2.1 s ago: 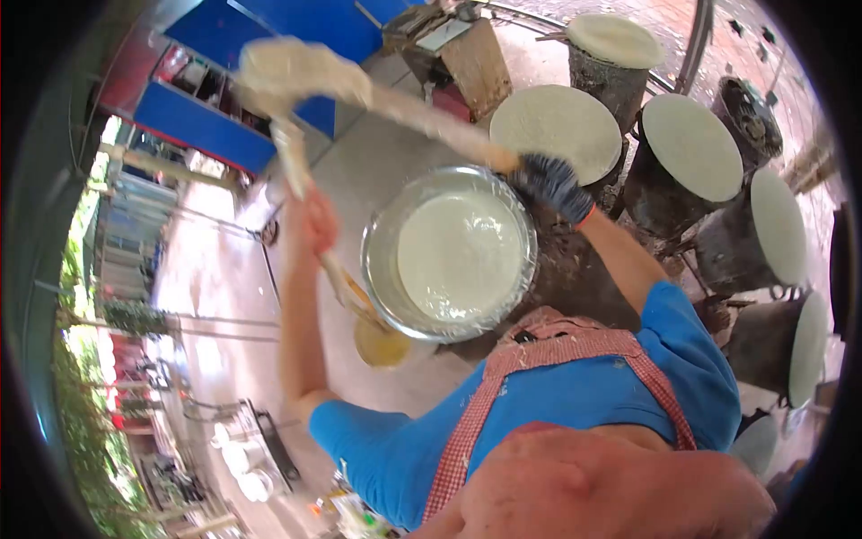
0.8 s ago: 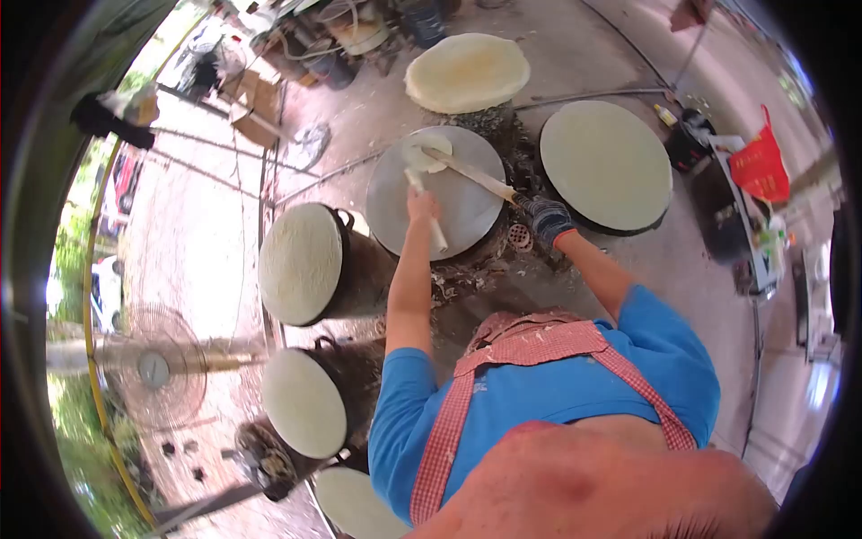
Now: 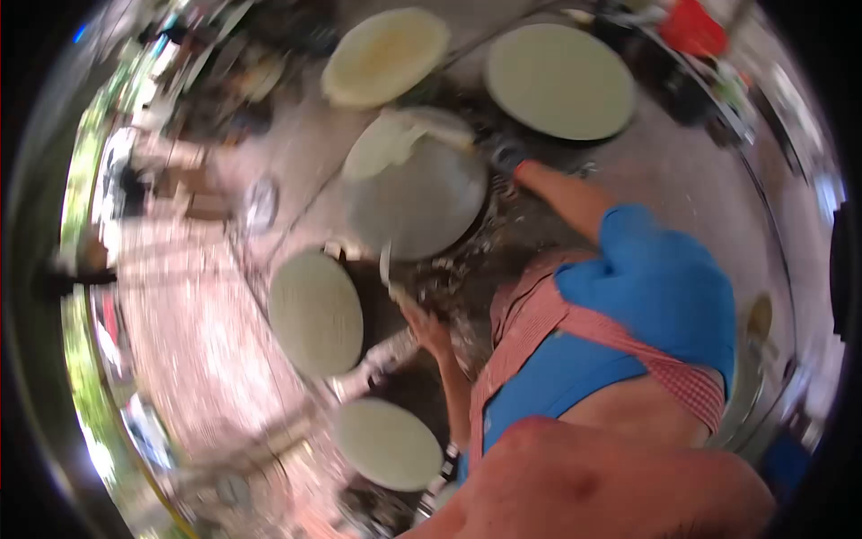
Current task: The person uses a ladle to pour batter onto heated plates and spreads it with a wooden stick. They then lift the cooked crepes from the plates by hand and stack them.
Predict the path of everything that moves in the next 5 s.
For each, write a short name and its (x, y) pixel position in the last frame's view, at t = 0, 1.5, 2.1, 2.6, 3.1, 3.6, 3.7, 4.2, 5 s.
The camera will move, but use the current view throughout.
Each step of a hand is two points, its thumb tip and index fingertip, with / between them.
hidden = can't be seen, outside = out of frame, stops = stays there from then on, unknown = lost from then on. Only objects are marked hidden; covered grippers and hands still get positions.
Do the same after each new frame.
ladle with pale handle: (397, 292) (450, 335) (463, 353) (475, 364) (488, 373) (477, 385) (473, 389) (476, 404) (480, 353)
flat wooden spreading stick: (442, 132) (385, 166) (432, 189) (423, 204) (391, 197) (496, 147) (492, 212) (463, 255) (471, 213)
left hand: (429, 317)/(405, 305) (486, 333)/(457, 337) (496, 347)/(474, 355) (508, 356)/(486, 365) (516, 360)/(496, 373) (508, 389)/(490, 387) (500, 393)/(481, 391) (511, 419)/(510, 413) (507, 376)/(514, 388)
right hand: (470, 160)/(473, 156) (438, 139)/(427, 141) (466, 139)/(459, 142) (454, 141)/(442, 150) (436, 133)/(434, 139) (593, 160)/(587, 161) (553, 225)/(542, 220) (513, 252)/(507, 241) (530, 209)/(522, 204)

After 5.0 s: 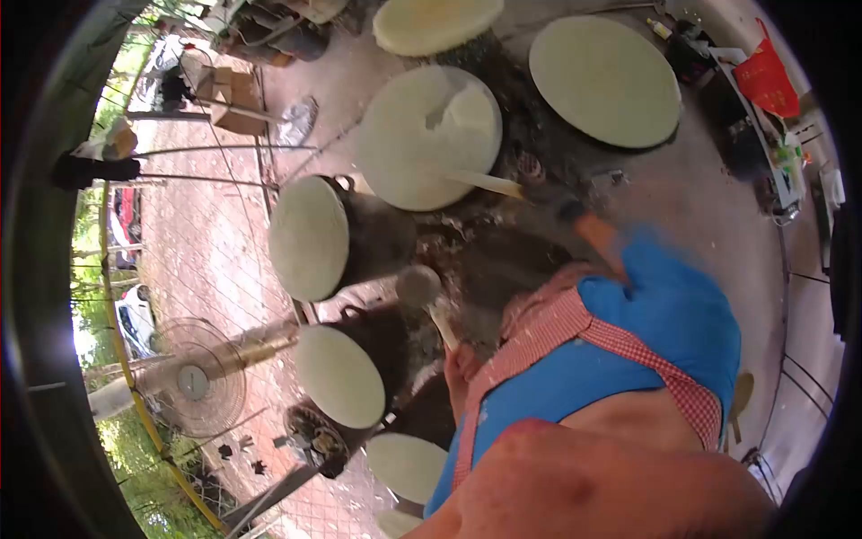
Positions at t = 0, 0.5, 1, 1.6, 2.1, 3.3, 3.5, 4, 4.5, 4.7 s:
ladle with pale handle: (436, 315) (447, 320) (424, 337) (403, 239) (423, 264) (624, 461) (626, 458) (635, 441) (592, 490) (572, 498)
flat wooden spreading stick: (478, 181) (458, 145) (480, 116) (482, 132) (441, 197) (542, 476) (564, 487) (585, 515) hidden hidden
large thin round crepe: (518, 517) (518, 517) (518, 517) (518, 517) (518, 517) (518, 517) (518, 517) (532, 523) outside outside
left hand: (455, 346)/(458, 360) (472, 347)/(471, 357) (442, 363)/(444, 374) (415, 243)/(414, 261) (431, 279)/(437, 280) (633, 454)/(635, 455) (633, 451)/(623, 456) (645, 433)/(636, 437) (596, 484)/(585, 487) (583, 494)/(572, 498)
right hand: (537, 194)/(531, 187) (493, 134)/(494, 132) (520, 137)/(513, 132) (549, 151)/(543, 139) (525, 217)/(518, 202) (517, 450)/(506, 447) (533, 464)/(524, 467) (549, 511)/(547, 513) outside outside

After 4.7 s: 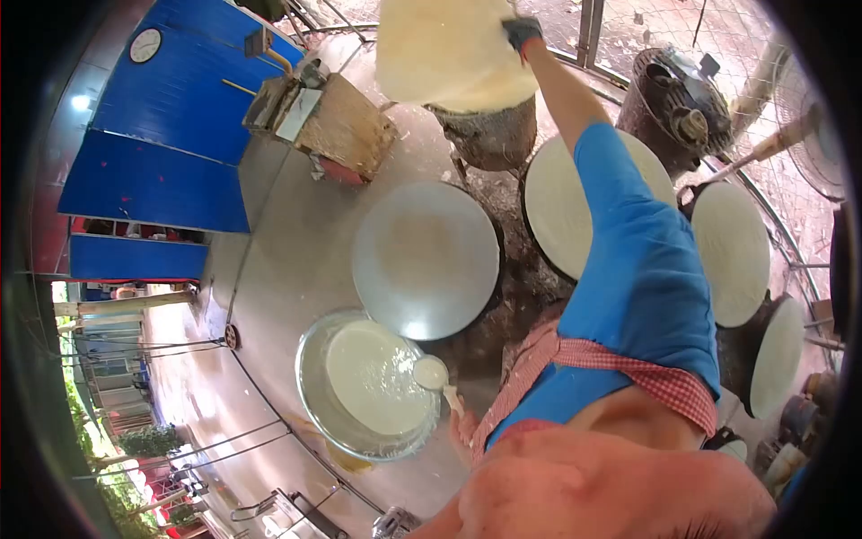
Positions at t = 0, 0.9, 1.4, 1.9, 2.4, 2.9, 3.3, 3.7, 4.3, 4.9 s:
ladle with pale handle: (451, 396) (384, 429) (383, 428) outside (299, 475) (399, 385) (392, 272) (336, 260) (383, 369) (387, 372)
flat wooden spreading stick: hidden (361, 320) (404, 405) (220, 444) (348, 420) (535, 330) (466, 276) (459, 235) (419, 265) (409, 264)
large thin round crepe: (448, 51) (477, 76) stops
left hand: (450, 415)/(456, 402) (397, 439)/(394, 430) (386, 426)/(387, 437) outside/(236, 534) (321, 484)/(325, 491) (397, 394)/(401, 404) (406, 285)/(389, 265) (364, 289)/(342, 269) (401, 402)/(382, 382) (408, 399)/(383, 383)
right hand: (507, 29)/(512, 32) (393, 292)/(391, 282) (429, 400)/(430, 385) (304, 442)/(292, 421) (426, 426)/(424, 413) (585, 368)/(595, 354) (519, 308)/(513, 287) (492, 272)/(492, 256) (464, 287)/(468, 279) (468, 277)/(466, 268)

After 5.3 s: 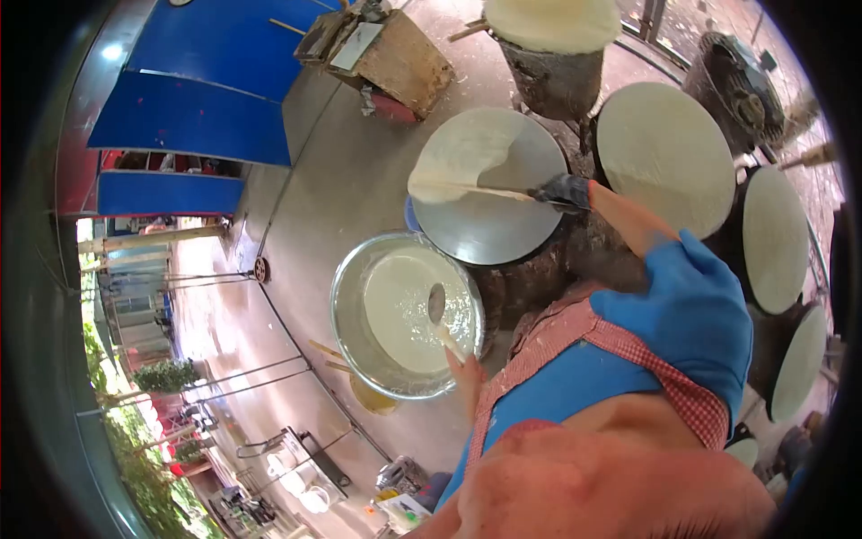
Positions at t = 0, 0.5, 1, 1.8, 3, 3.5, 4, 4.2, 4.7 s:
ladle with pale handle: (446, 338) (455, 364) (458, 379) (452, 398) (451, 406) (466, 381) (451, 387) (439, 389) (441, 361)
flat wooden spreading stick: (478, 190) (489, 168) (439, 164) (574, 223) (519, 267) (562, 190) (539, 204) (524, 220) (516, 199)
left hand: (473, 355)/(448, 344) (482, 374)/(458, 364) (486, 387)/(464, 383) (475, 412)/(456, 400) (465, 423)/(464, 425) (482, 397)/(480, 404) (463, 401)/(460, 414) (447, 398)/(448, 410) (445, 367)/(445, 383)
right hand: (538, 189)/(535, 186) (536, 164)/(532, 163) (514, 148)/(510, 148) (634, 230)/(629, 229) (562, 282)/(561, 269) (582, 225)/(582, 212) (562, 228)/(563, 221) (554, 250)/(553, 246) (570, 221)/(579, 211)

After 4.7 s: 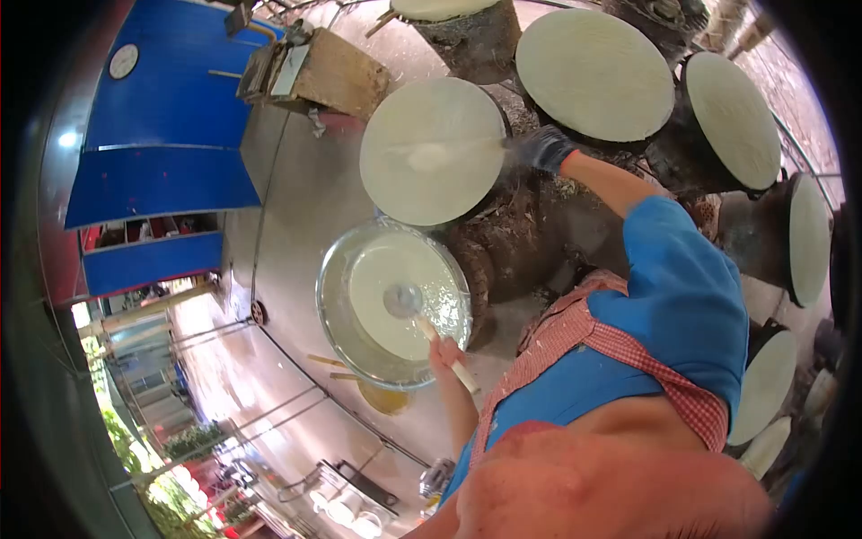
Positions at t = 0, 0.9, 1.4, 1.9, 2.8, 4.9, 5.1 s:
ladle with pale handle: (427, 329) (455, 270) (617, 285) (711, 280) (742, 356) (796, 257) (792, 304)
flat wooden spreading stick: (451, 147) (503, 215) (670, 246) (774, 358) (714, 447) hidden hidden
left hand: (433, 334)/(437, 350) (456, 278)/(456, 299) (597, 292)/(621, 295) (700, 271)/(710, 287) (740, 344)/(739, 364) (790, 254)/(793, 258) (791, 292)/(790, 294)
right hand: (508, 149)/(518, 141) (564, 261)/(564, 242) (679, 322)/(685, 309) (743, 379)/(743, 382) (687, 441)/(682, 443) unknown

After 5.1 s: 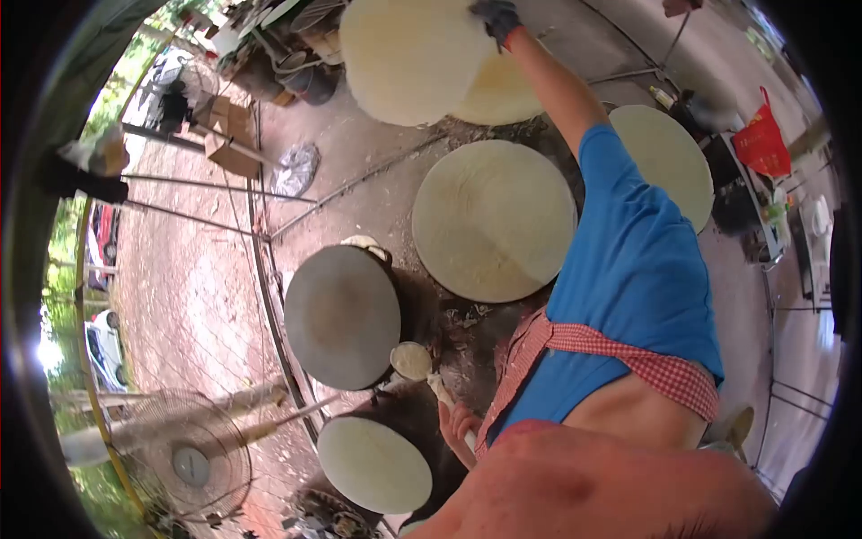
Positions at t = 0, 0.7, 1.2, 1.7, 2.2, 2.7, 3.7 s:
ladle with pale handle: (439, 388) (472, 386) (560, 505) (701, 499) (687, 474) hidden (485, 482)
flat wooden spreading stick: hidden (549, 62) (392, 409) (560, 477) (665, 494) hidden (494, 398)
large thin round crepe: (416, 57) (481, 91) stops
left hand: (440, 411)/(449, 425) (475, 404)/(481, 399) (571, 502)/(565, 500) (704, 488)/(699, 493) (686, 474)/(692, 471) unknown
right hand: (470, 9)/(472, 16) (552, 88)/(561, 90) (420, 372)/(417, 368) (613, 530)/(602, 533) (651, 496)/(641, 499) outside (541, 339)/(534, 326)

